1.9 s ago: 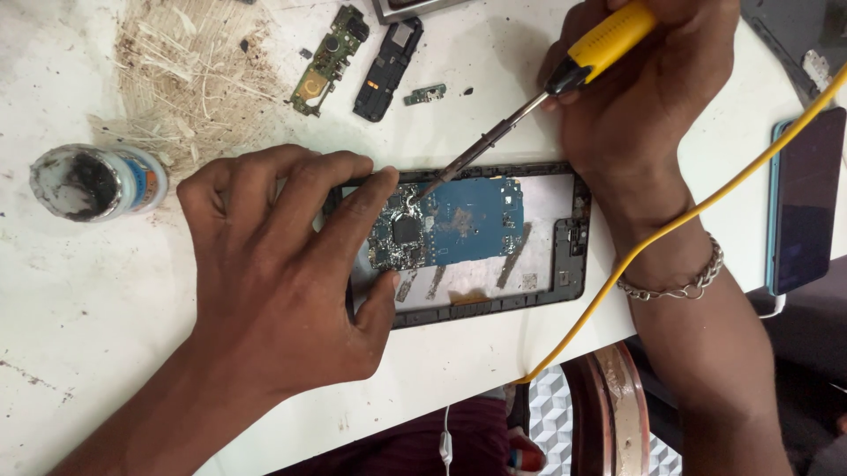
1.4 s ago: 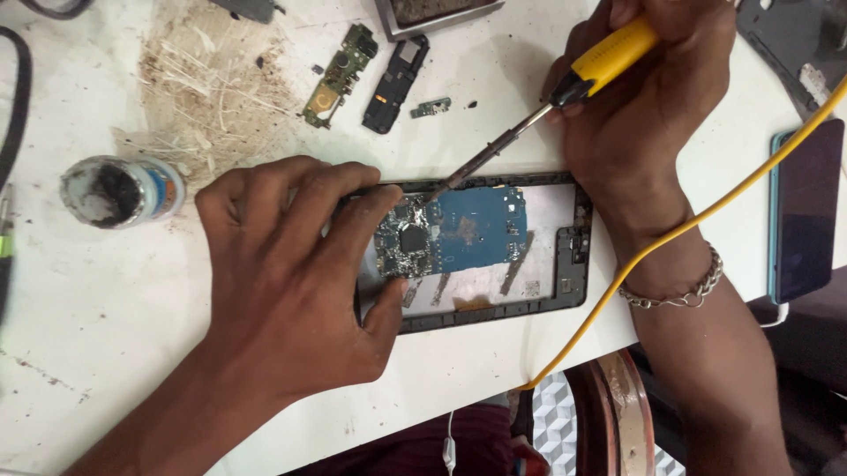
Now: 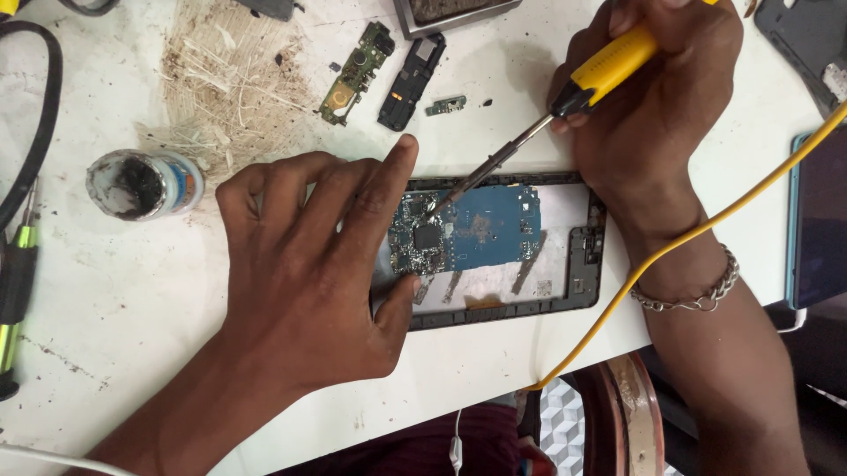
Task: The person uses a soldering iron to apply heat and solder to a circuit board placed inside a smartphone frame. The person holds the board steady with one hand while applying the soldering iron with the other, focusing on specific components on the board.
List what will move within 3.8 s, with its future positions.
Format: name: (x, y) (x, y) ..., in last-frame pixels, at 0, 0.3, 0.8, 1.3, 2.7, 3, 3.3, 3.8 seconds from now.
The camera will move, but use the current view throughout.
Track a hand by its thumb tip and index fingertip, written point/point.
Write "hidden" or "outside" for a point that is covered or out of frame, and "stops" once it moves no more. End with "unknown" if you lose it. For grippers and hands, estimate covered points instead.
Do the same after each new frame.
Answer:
left hand: (407, 285)/(402, 145) (406, 284)/(402, 145) (402, 286)/(412, 188) (404, 284)/(408, 192) (405, 287)/(406, 193) (402, 292)/(403, 193) (400, 292)/(410, 180) (386, 287)/(411, 172)
right hand: (734, 21)/(617, 49) (720, 20)/(622, 35) (728, 19)/(624, 37) (725, 20)/(630, 38) (715, 20)/(641, 38) (677, 7)/(639, 41) outside/(634, 39) (688, 9)/(638, 51)

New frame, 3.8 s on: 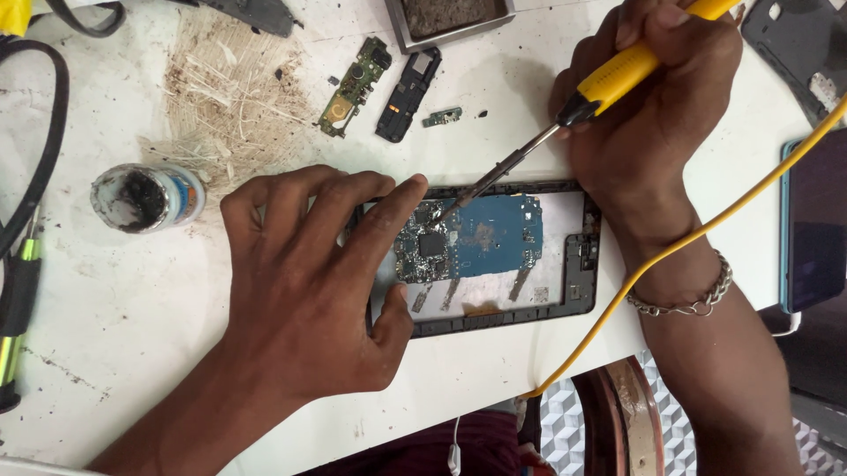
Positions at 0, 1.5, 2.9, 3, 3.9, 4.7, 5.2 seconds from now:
yellow-handled soldering iron: (590, 98) (580, 98) (556, 128) (555, 128) (564, 125) (589, 100) (584, 103)
left hand: (387, 294)/(412, 181) (378, 290)/(413, 186) (378, 289)/(413, 190) (377, 291)/(413, 191) (377, 288)/(412, 200) (377, 291)/(403, 196) (378, 290)/(399, 202)
right hand: (678, 23)/(631, 63) (704, 26)/(616, 58) (631, 50)/(597, 77) (632, 48)/(597, 78) (649, 40)/(603, 77) (712, 28)/(632, 65) (697, 36)/(630, 72)

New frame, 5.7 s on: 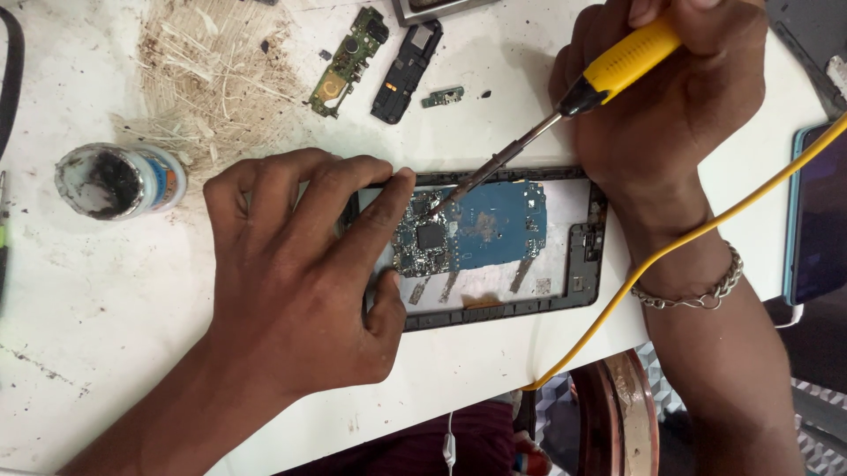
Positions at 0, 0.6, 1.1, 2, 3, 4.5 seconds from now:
yellow-handled soldering iron: (594, 83) (588, 84) (594, 88) (592, 83) (591, 84) (570, 113)
right hand: (716, 3)/(638, 60) (710, 7)/(629, 61) (711, 5)/(638, 69) (728, 2)/(632, 57) (719, 8)/(637, 52) (669, 19)/(613, 64)

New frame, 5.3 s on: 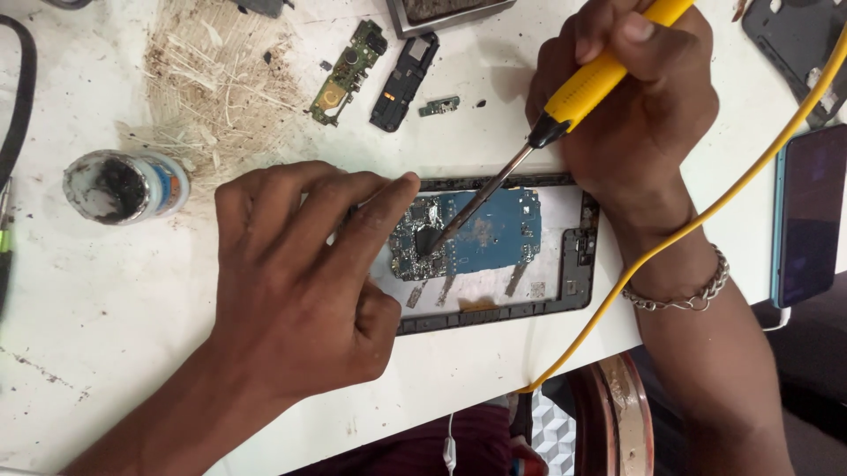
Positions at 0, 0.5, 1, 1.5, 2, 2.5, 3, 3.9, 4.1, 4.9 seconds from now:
left hand: (358, 285)/(402, 178) (360, 287)/(413, 185) (376, 290)/(416, 190) (378, 289)/(416, 188) (387, 292)/(422, 184) (393, 294)/(426, 183) (392, 291)/(427, 177) (389, 294)/(425, 168) stops
right hand: (644, 28)/(607, 60) (636, 24)/(601, 64) (637, 28)/(600, 66) (637, 27)/(596, 71) (645, 21)/(598, 72) (642, 26)/(597, 73) (642, 35)/(600, 79) stops

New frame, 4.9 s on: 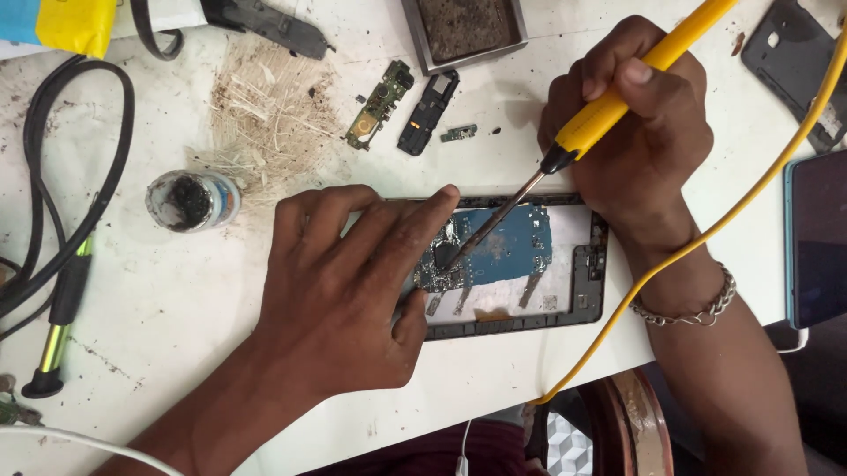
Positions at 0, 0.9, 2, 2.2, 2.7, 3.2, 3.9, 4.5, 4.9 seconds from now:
yellow-handled soldering iron: (568, 145) (607, 120) (603, 125) (602, 125) (600, 121) (617, 113) (605, 119) (590, 120) (587, 123)
right hand: (641, 67)/(602, 109) (692, 53)/(659, 82) (688, 54)/(655, 83) (686, 55)/(652, 86) (675, 56)/(649, 82) (701, 49)/(666, 83) (684, 57)/(654, 88) (670, 56)/(648, 77) (667, 56)/(641, 89)

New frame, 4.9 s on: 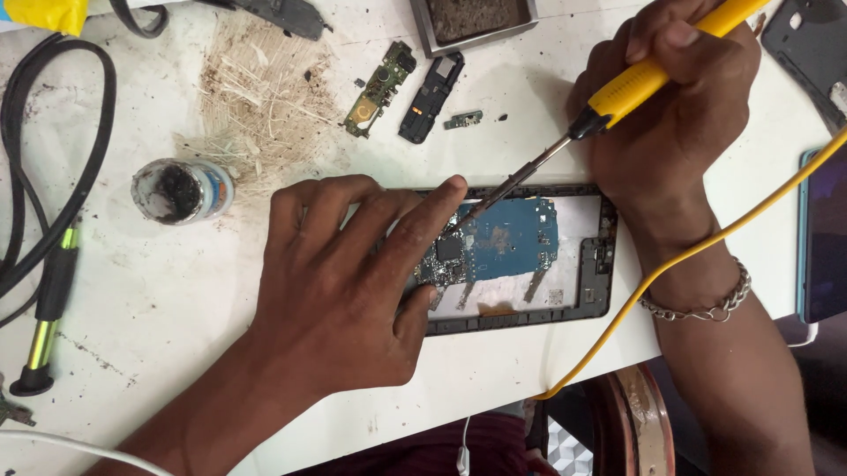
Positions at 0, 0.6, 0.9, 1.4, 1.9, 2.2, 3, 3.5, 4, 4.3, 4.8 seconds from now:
yellow-handled soldering iron: (601, 110) (614, 104) (633, 97) (627, 101) (614, 103) (611, 104) (603, 110) (599, 110) (587, 133) stops
left hand: (421, 292)/(454, 181) (426, 299)/(453, 184) (460, 305)/(441, 187) (449, 303)/(418, 211) (450, 303)/(418, 212) (451, 305)/(419, 211) (453, 307)/(419, 214) (454, 308)/(418, 211) (461, 310)/(419, 213) (460, 311)/(420, 211) (437, 304)/(421, 214)
right hand: (690, 38)/(660, 73) (711, 33)/(672, 64) (727, 29)/(679, 79) (726, 33)/(679, 69) (714, 34)/(670, 64) (708, 29)/(664, 68) (695, 32)/(664, 64) (695, 39)/(656, 71) (672, 48)/(635, 88) (676, 57)/(634, 92) (672, 56)/(637, 87)

